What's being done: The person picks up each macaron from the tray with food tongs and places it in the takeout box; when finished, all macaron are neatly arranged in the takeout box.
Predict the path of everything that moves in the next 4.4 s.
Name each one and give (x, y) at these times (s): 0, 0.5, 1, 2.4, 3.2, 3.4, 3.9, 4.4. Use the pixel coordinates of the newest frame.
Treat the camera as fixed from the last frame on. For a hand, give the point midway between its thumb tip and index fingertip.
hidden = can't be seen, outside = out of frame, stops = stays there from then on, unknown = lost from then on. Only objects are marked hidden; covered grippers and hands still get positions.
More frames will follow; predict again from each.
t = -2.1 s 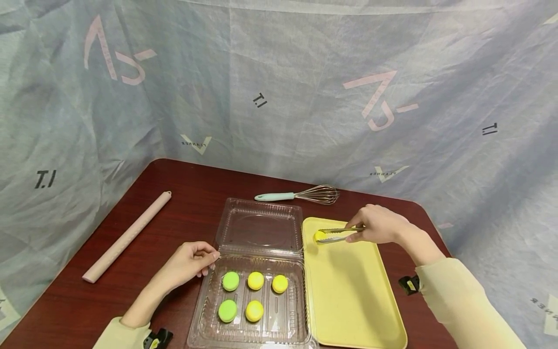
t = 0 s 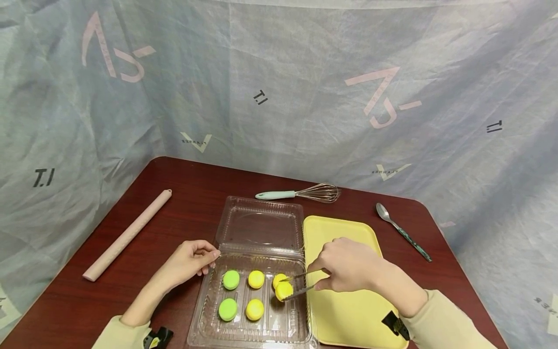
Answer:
metal food tongs: (316, 277) (314, 293) (314, 296) (318, 293) (326, 285) (337, 280) (364, 262) (390, 255)
yellow macaron: (284, 290) (283, 308) (282, 311) stops
right hand: (314, 284) (311, 298) (310, 303) (310, 301) (324, 289) (332, 283) (361, 265) (388, 256)

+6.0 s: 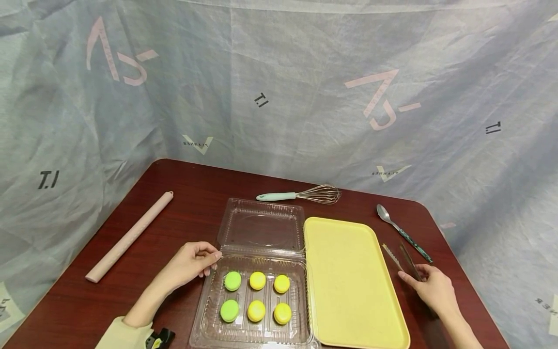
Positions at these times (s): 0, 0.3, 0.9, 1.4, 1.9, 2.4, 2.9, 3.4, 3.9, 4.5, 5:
left hand: (224, 256) (224, 256) (224, 256) (224, 256) (223, 255) (216, 244) (220, 222) (227, 223) (229, 225) (228, 219) (226, 211)
right hand: (412, 270) (411, 272) (411, 274) (412, 273) (411, 258) (378, 243) (342, 230) (312, 229) (308, 231) (310, 228) (312, 220)

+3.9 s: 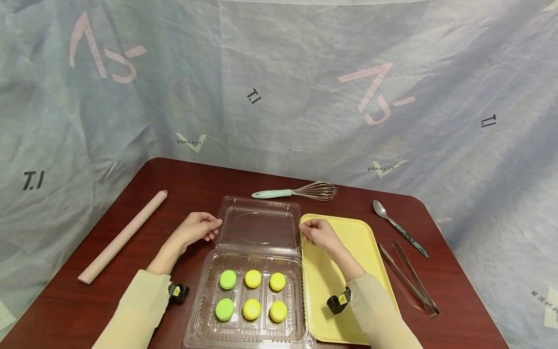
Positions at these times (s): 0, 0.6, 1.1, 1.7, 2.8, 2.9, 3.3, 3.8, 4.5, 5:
clear plastic hinged takeout box: (253, 274) (253, 272) (254, 264) (254, 261) (253, 280) stops
left hand: (224, 224) (222, 217) (221, 210) (216, 214) (207, 258) (207, 261) (208, 265) (209, 266) (208, 277) (208, 286)
right hand: (303, 228) (305, 225) (308, 217) (315, 221) (317, 268) (316, 271) (317, 275) (316, 278) (312, 297) (311, 298)

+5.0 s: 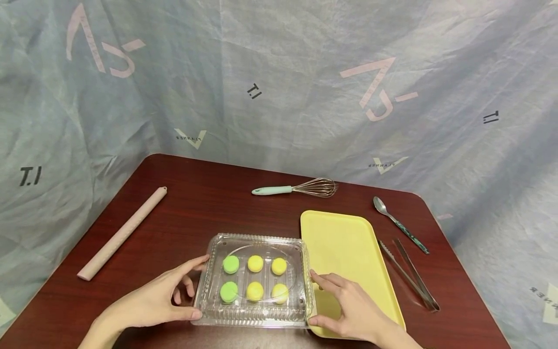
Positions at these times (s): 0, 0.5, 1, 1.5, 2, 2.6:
left hand: (208, 283) (207, 284) (199, 311) (200, 315) (200, 316) unknown
right hand: (312, 295) (311, 293) (315, 318) stops

